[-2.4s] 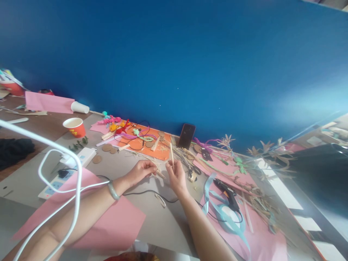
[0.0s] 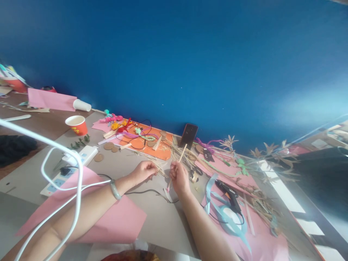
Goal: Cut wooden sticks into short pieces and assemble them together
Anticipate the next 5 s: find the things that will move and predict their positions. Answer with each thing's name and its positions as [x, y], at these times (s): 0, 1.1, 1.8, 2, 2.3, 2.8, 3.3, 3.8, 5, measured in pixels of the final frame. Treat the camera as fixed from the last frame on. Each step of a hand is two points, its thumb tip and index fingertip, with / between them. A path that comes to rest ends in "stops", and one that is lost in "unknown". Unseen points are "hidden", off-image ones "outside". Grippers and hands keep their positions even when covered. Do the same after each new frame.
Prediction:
long wooden stick: [177, 167] [191, 164] [189, 191] [188, 186] [165, 197] [166, 200] [169, 197] [189, 188] [242, 179]
curled dried leaf scrap: [167, 194] [173, 184] hidden hidden hidden hidden hidden hidden hidden
left hand: [158, 170]/[156, 172] [158, 169]/[155, 171] [158, 169]/[155, 172] [155, 166]/[153, 167] stops
right hand: [176, 161]/[173, 164] [187, 161]/[183, 166] [190, 191]/[194, 196] [186, 190]/[185, 193] [168, 199]/[168, 202] [169, 201]/[169, 207] [173, 199]/[173, 204] [187, 187]/[187, 191] [228, 178]/[228, 180]

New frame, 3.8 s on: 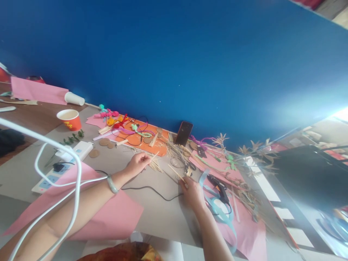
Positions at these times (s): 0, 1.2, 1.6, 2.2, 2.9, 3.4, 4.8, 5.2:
long wooden stick: [184, 182] [231, 173] [204, 168] [160, 169] [166, 171] [178, 170] [165, 174] [163, 174]
sprig of dried leaf strips: [154, 162] [154, 162] [155, 163] [156, 167] stops
left hand: [151, 160]/[149, 162] [151, 160]/[149, 162] [153, 162]/[152, 164] [158, 167]/[156, 170] [159, 168]/[156, 171] [159, 167]/[156, 171] [158, 166]/[156, 169] [158, 168]/[156, 171]
right hand: [182, 181]/[182, 185] [219, 172]/[219, 174] [200, 168]/[198, 167] [159, 166]/[159, 174] [164, 164]/[168, 173] [174, 161]/[174, 168] [161, 168]/[159, 170] [159, 166]/[157, 178]

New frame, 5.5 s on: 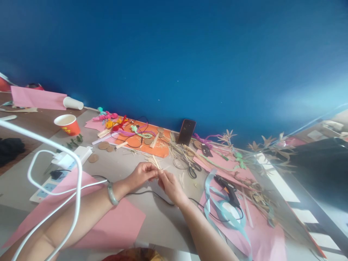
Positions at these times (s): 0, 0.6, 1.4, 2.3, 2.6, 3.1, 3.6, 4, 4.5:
long wooden stick: [163, 178] [171, 182] [167, 182] [185, 170] [174, 165] [172, 162] [168, 175] [168, 171] [168, 179]
small dried leaf piece: [182, 179] hidden hidden [179, 175] [169, 167] [168, 161] hidden hidden hidden
left hand: [159, 172]/[156, 175] [158, 170]/[156, 174] [159, 171]/[157, 175] [157, 170]/[156, 171] [152, 165]/[152, 166] [152, 164]/[153, 157] [158, 169]/[157, 171] [159, 172]/[158, 174] [157, 167]/[156, 171]
right hand: [159, 168]/[158, 182] [168, 166]/[168, 179] [162, 168]/[164, 182] [183, 176]/[182, 173] [172, 168]/[170, 167] [171, 164]/[171, 168] [156, 169]/[161, 173] [158, 167]/[162, 170] [160, 166]/[161, 172]

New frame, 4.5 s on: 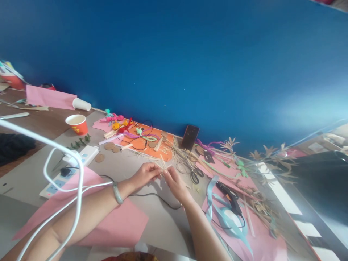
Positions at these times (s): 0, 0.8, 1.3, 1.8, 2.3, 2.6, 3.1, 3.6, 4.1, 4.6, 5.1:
long wooden stick: [172, 182] [170, 183] [180, 179] [169, 184] [174, 182] [180, 180] [171, 184] [175, 180] [175, 181] [178, 180] [170, 184]
right hand: [165, 169]/[165, 175] [164, 169]/[166, 181] [177, 165]/[177, 176] [163, 171]/[164, 183] [171, 169]/[173, 181] [176, 166]/[177, 178] [167, 170]/[169, 183] [168, 169]/[169, 172] [162, 180]/[166, 182] [167, 175]/[169, 179] [163, 172]/[164, 182]

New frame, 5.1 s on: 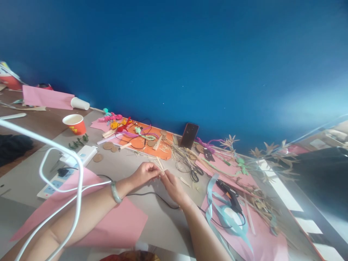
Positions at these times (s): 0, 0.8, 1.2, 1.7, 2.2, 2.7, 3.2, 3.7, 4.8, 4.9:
long wooden stick: [169, 183] [174, 180] [169, 184] [171, 183] [169, 184] [176, 181] [169, 184] [176, 182] [179, 181] [175, 182]
right hand: [161, 172]/[163, 181] [172, 166]/[175, 180] [162, 171]/[163, 184] [168, 168]/[172, 183] [162, 171]/[163, 184] [173, 165]/[177, 180] [162, 170]/[164, 185] [171, 166]/[175, 181] [175, 164]/[178, 178] [170, 167]/[173, 180]

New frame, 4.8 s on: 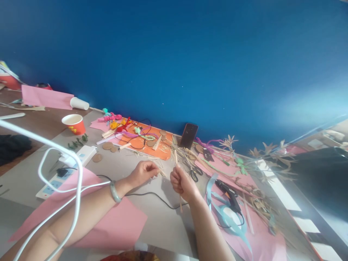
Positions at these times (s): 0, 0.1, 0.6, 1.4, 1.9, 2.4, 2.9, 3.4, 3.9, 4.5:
long wooden stick: [178, 181] [174, 182] [169, 184] [167, 184] [178, 179] [168, 184] [169, 182] [172, 181] [167, 184] [171, 180]
right hand: [174, 164]/[177, 178] [169, 167]/[173, 180] [164, 169]/[168, 182] [163, 169]/[165, 183] [174, 164]/[178, 178] [163, 169]/[166, 182] [166, 167]/[168, 180] [166, 171]/[169, 178] [161, 170]/[162, 183] [165, 168]/[166, 174]

